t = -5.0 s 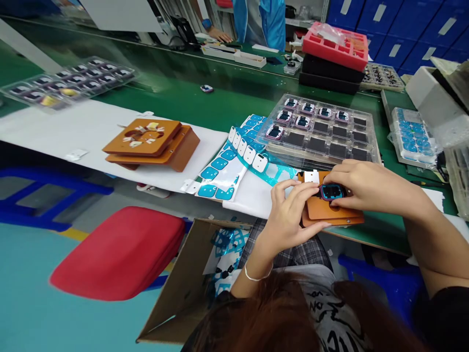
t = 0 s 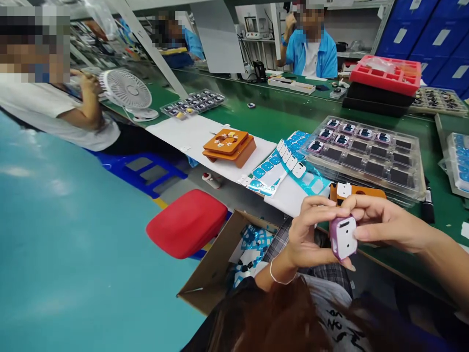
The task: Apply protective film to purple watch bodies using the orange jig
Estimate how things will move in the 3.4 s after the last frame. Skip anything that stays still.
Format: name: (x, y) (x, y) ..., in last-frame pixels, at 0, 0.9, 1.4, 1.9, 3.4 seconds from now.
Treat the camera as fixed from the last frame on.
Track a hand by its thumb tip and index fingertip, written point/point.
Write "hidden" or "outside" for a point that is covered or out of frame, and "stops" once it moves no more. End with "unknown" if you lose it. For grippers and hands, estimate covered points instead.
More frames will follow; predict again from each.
purple watch body: (341, 237) (340, 230) (341, 227) (326, 215) (281, 157)
white film backing piece: (346, 238) (344, 231) (347, 232) hidden (346, 192)
right hand: (353, 236)/(341, 221) (342, 231)/(347, 227) (350, 221)/(362, 232) unknown

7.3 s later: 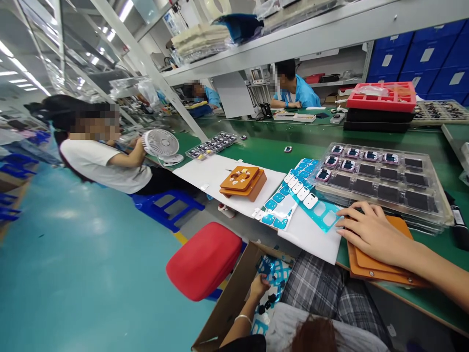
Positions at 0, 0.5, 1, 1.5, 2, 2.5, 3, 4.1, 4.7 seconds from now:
clear blue strip of protective films: (311, 201) (311, 201) (311, 209) (344, 222) (356, 241) (356, 251) (361, 251) (338, 229) (329, 224)
black and white film piece: hidden hidden hidden (345, 227) (368, 243) (371, 248) (369, 232) (383, 234) (379, 239)
left hand: (274, 276)/(270, 275) (293, 233)/(292, 233) (306, 203)/(300, 193) (341, 237)/(341, 238) (371, 260)/(369, 260) (365, 258)/(367, 259) (363, 256)/(368, 244) (319, 232)/(314, 227) (309, 226)/(301, 219)
right hand: (340, 230)/(335, 231) (342, 230)/(338, 233) (344, 229)/(341, 235) (366, 258)/(348, 247) (376, 256)/(358, 235) (377, 253)/(359, 242) (379, 227)/(379, 225) (389, 228)/(383, 231) (389, 234)/(383, 235)

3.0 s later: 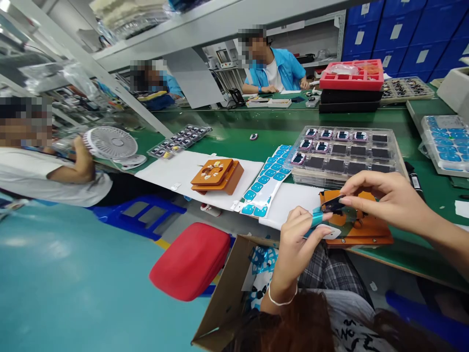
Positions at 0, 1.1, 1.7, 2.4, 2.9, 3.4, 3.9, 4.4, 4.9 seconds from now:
purple watch body: (298, 157) (298, 157) (298, 157) (298, 157) (298, 158) (298, 160) (311, 188) (323, 209) (360, 202)
clear blue strip of protective films: (320, 221) (296, 207) (291, 205) (239, 213) (247, 220) (262, 215) (292, 198) (312, 217) (296, 206)
black and white film piece: (333, 204) (351, 206) (349, 211) (350, 212) (350, 212) (350, 212) (350, 212) hidden hidden
left hand: (330, 227)/(335, 216) (291, 212)/(288, 209) (281, 209)/(274, 203) (223, 215)/(226, 211) (238, 210)/(249, 203) (264, 207)/(261, 196) (310, 202)/(298, 189) (325, 217)/(319, 225) (287, 206)/(294, 209)
right hand: (341, 199)/(342, 197) (356, 199)/(352, 203) (357, 206)/(353, 207) (305, 171)/(301, 169) (289, 169)/(294, 160) (289, 165)/(299, 157) (306, 179)/(309, 175) (329, 219)/(325, 213) (358, 208)/(355, 200)

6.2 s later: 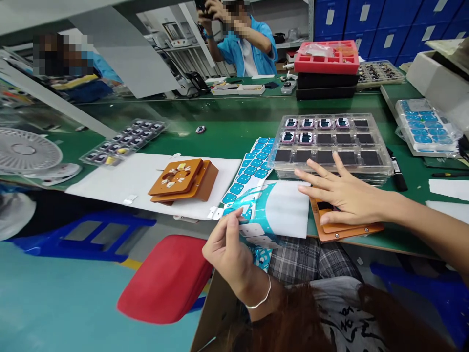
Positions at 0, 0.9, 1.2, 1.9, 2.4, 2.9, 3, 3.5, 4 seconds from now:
purple watch body: hidden (345, 203) (340, 212) (310, 259) (310, 265) (317, 270) (314, 265) (292, 262) (265, 283)
clear blue strip of protective films: (254, 215) (262, 221) (279, 222) (302, 193) (296, 209) (308, 192) (304, 193) (284, 206) (265, 218)
black and white film piece: hidden hidden (335, 209) (320, 249) (322, 252) (330, 259) (328, 256) (308, 244) (294, 253)
left hand: (230, 217)/(237, 211) (251, 218)/(240, 207) (317, 246)/(277, 206) (350, 273)/(315, 225) (356, 277)/(318, 230) (358, 278)/(329, 232) (359, 283)/(325, 230) (339, 288)/(304, 225) (321, 294)/(285, 235)
right hand: (315, 223)/(291, 189) (346, 211)/(340, 198) (346, 226)/(339, 203) (320, 247)/(314, 238) (326, 246)/(314, 249) (322, 262)/(331, 254) (324, 259)/(338, 257) (333, 253)/(325, 242) (297, 257)/(277, 244)

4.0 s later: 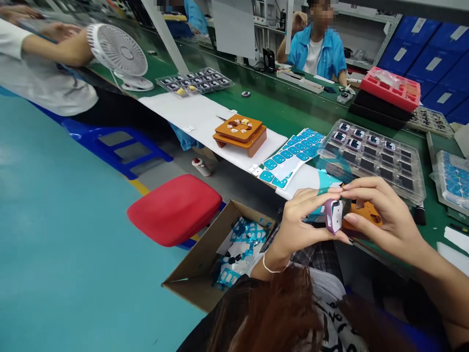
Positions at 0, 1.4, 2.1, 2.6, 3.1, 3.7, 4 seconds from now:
purple watch body: (333, 215) (246, 198) (245, 197) (300, 201) (307, 168) (298, 121) (298, 121)
clear blue strip of protective films: (330, 181) (246, 180) (231, 168) (264, 179) (225, 199) (248, 169) (270, 171)
black and white film piece: (337, 216) (297, 233) hidden hidden hidden hidden hidden
black and white film piece: hidden hidden hidden hidden (213, 184) (245, 165) (271, 167)
left hand: (355, 249)/(345, 197) (247, 229)/(240, 175) (245, 227)/(236, 176) (275, 207)/(268, 180) (217, 183)/(209, 178) (248, 175)/(235, 164) (269, 178)/(251, 165)
right hand: (347, 216)/(341, 198) (304, 235)/(299, 239) (278, 228)/(264, 227) (286, 217)/(299, 193) (297, 171)/(295, 158) (304, 118)/(308, 110) (309, 141)/(307, 138)

